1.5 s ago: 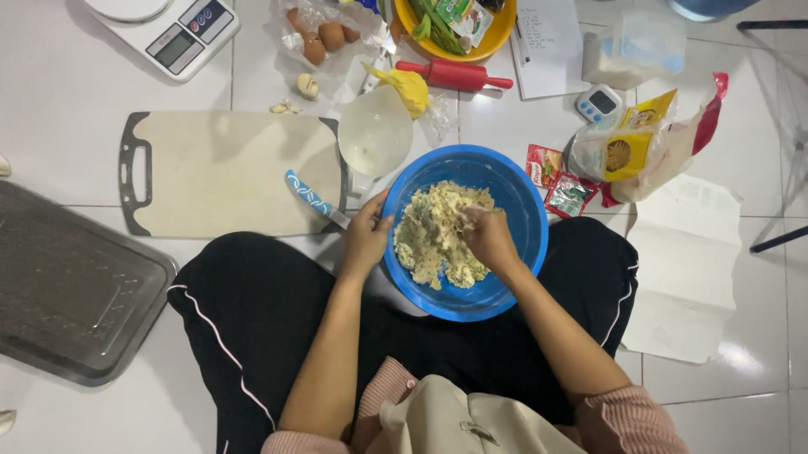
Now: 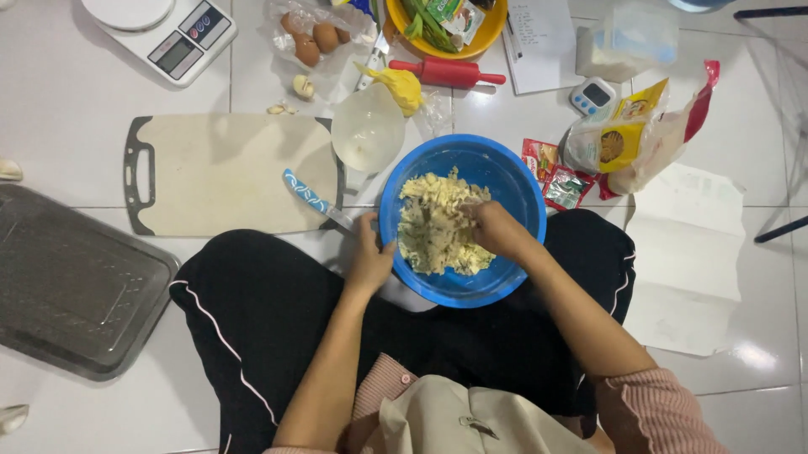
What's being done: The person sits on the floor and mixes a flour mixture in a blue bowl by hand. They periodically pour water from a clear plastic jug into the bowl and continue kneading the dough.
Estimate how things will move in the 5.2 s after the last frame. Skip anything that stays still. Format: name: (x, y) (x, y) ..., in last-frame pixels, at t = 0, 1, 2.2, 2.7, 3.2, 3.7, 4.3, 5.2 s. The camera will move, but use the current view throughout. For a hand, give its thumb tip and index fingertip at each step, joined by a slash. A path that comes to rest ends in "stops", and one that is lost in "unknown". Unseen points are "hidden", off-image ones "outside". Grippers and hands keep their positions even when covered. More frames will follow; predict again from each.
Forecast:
left hand: (392, 243)/(376, 217) (393, 223)/(390, 197) (391, 219)/(386, 194) (391, 219)/(386, 193) (391, 220)/(386, 195) (390, 218)/(384, 193) (382, 220)/(377, 194) (385, 215)/(382, 188)
right hand: (473, 226)/(462, 205) (447, 264)/(430, 230) (473, 239)/(471, 209) (485, 228)/(482, 188) (440, 236)/(444, 192) (462, 232)/(461, 194) (477, 241)/(484, 195) (469, 237)/(475, 199)

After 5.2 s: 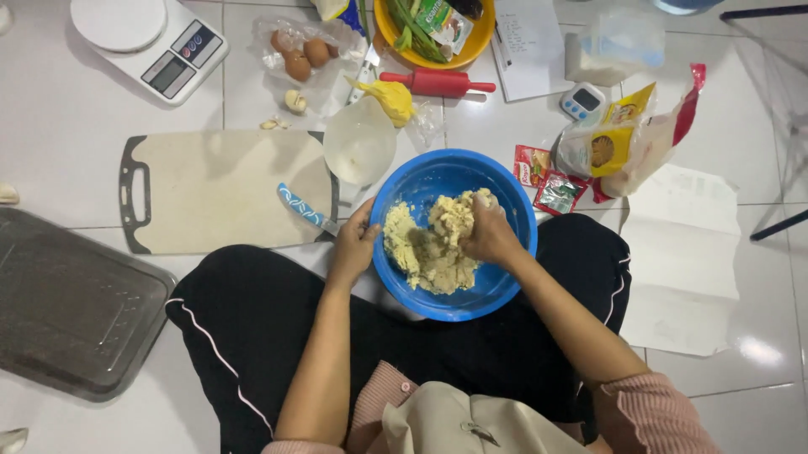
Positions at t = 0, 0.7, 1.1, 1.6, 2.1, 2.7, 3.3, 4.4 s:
clear plastic jug: (359, 144) (359, 144) (359, 144) (359, 144) (359, 144) (359, 144) (359, 144) (228, 74)
left hand: (379, 223)/(376, 197) (378, 223)/(375, 201) (378, 223)/(374, 202) (381, 222)/(376, 207) (378, 219)/(374, 207) (379, 216)/(374, 204) (358, 172)/(343, 173) (237, 122)/(250, 128)
right hand: (464, 242)/(470, 203) (449, 255)/(452, 198) (435, 272)/(430, 238) (473, 245)/(457, 219) (441, 223)/(448, 200) (434, 278)/(410, 257) (464, 286)/(450, 244) (451, 213)/(440, 189)

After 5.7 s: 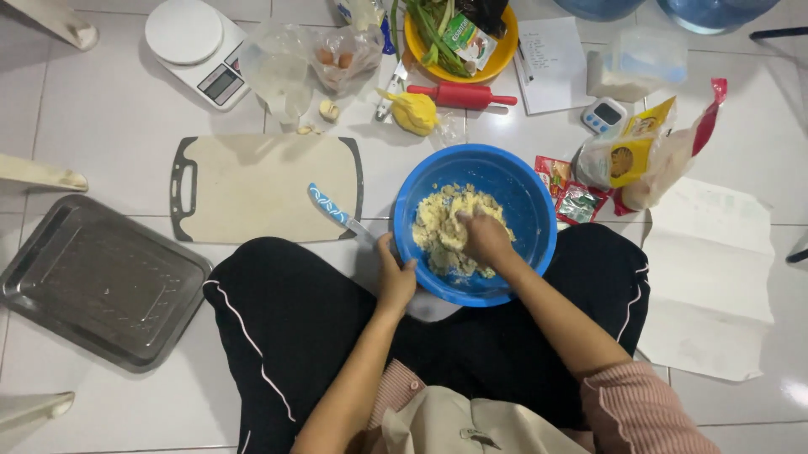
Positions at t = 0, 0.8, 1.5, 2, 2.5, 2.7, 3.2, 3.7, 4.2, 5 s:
pale yellow dough: (454, 230) (446, 231) (442, 246) (448, 236) (445, 235) (447, 238) (454, 257) (439, 239) (455, 249) (454, 242)
left hand: (416, 259)/(391, 234) (387, 213)/(386, 194) (394, 208)/(395, 190) (394, 209)/(395, 189) (393, 207)/(394, 189) (392, 207)/(394, 189) (395, 209)/(396, 191) (392, 209)/(392, 199) stops
right hand: (466, 250)/(453, 219) (477, 242)/(480, 195) (451, 243)/(444, 210) (476, 228)/(470, 236) (465, 226)/(495, 232) (477, 231)/(482, 207) (434, 268)/(408, 225) (450, 253)/(461, 197) (423, 259)/(413, 231) (490, 247)/(485, 200)

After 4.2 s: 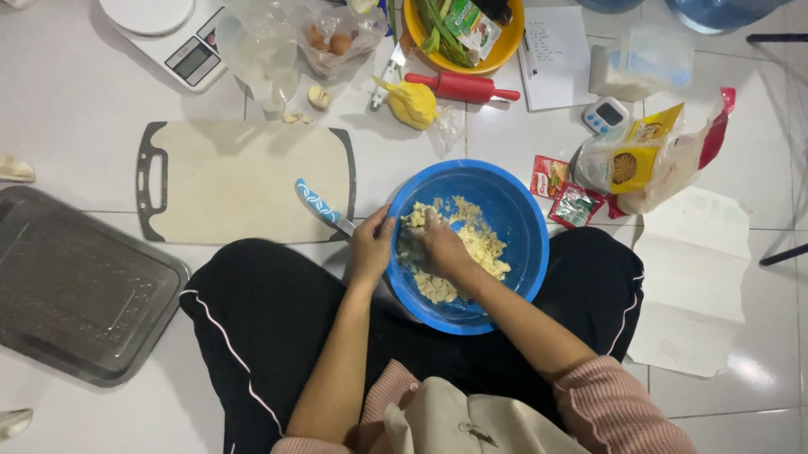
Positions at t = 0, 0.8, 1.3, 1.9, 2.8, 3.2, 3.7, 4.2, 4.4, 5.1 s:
blue plastic mixing bowl: (466, 247) (465, 246) (466, 246) (465, 246) (465, 246) (477, 230) (483, 223) (474, 237) (474, 240) (484, 223)
pale yellow dough: (452, 255) (455, 253) (443, 252) (443, 247) (446, 255) (450, 236) (460, 232) (445, 247) (446, 251) (461, 232)
left hand: (391, 215)/(391, 203) (392, 213)/(391, 202) (393, 214)/(391, 203) (390, 210)/(388, 201) (390, 213)/(389, 202) (395, 209)/(384, 188) (413, 240)/(400, 207) (399, 230)/(398, 196) (402, 228)/(399, 200) (412, 230)/(406, 203)
right hand: (419, 265)/(408, 235) (493, 261)/(488, 210) (449, 298)/(455, 243) (465, 288)/(469, 228) (432, 275)/(407, 236) (454, 261)/(473, 203) (474, 243)/(504, 186) (420, 257)/(412, 207) (426, 258)/(419, 226) (472, 245)/(504, 192)

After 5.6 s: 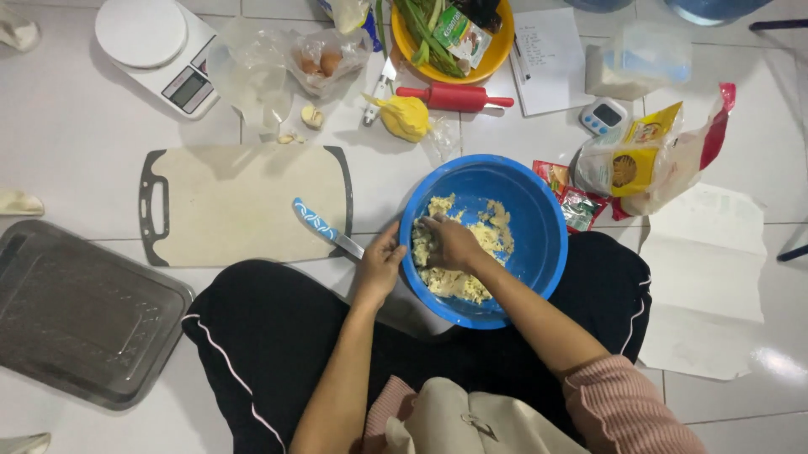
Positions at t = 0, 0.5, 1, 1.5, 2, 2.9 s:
pale yellow dough: (457, 253) (463, 246) (457, 258) (442, 265) (456, 250) (453, 275)
right hand: (428, 265)/(419, 220) (478, 254)/(490, 211) (483, 271)/(495, 208) (453, 287)/(447, 239) (475, 272)/(488, 215) (434, 299)/(413, 248)

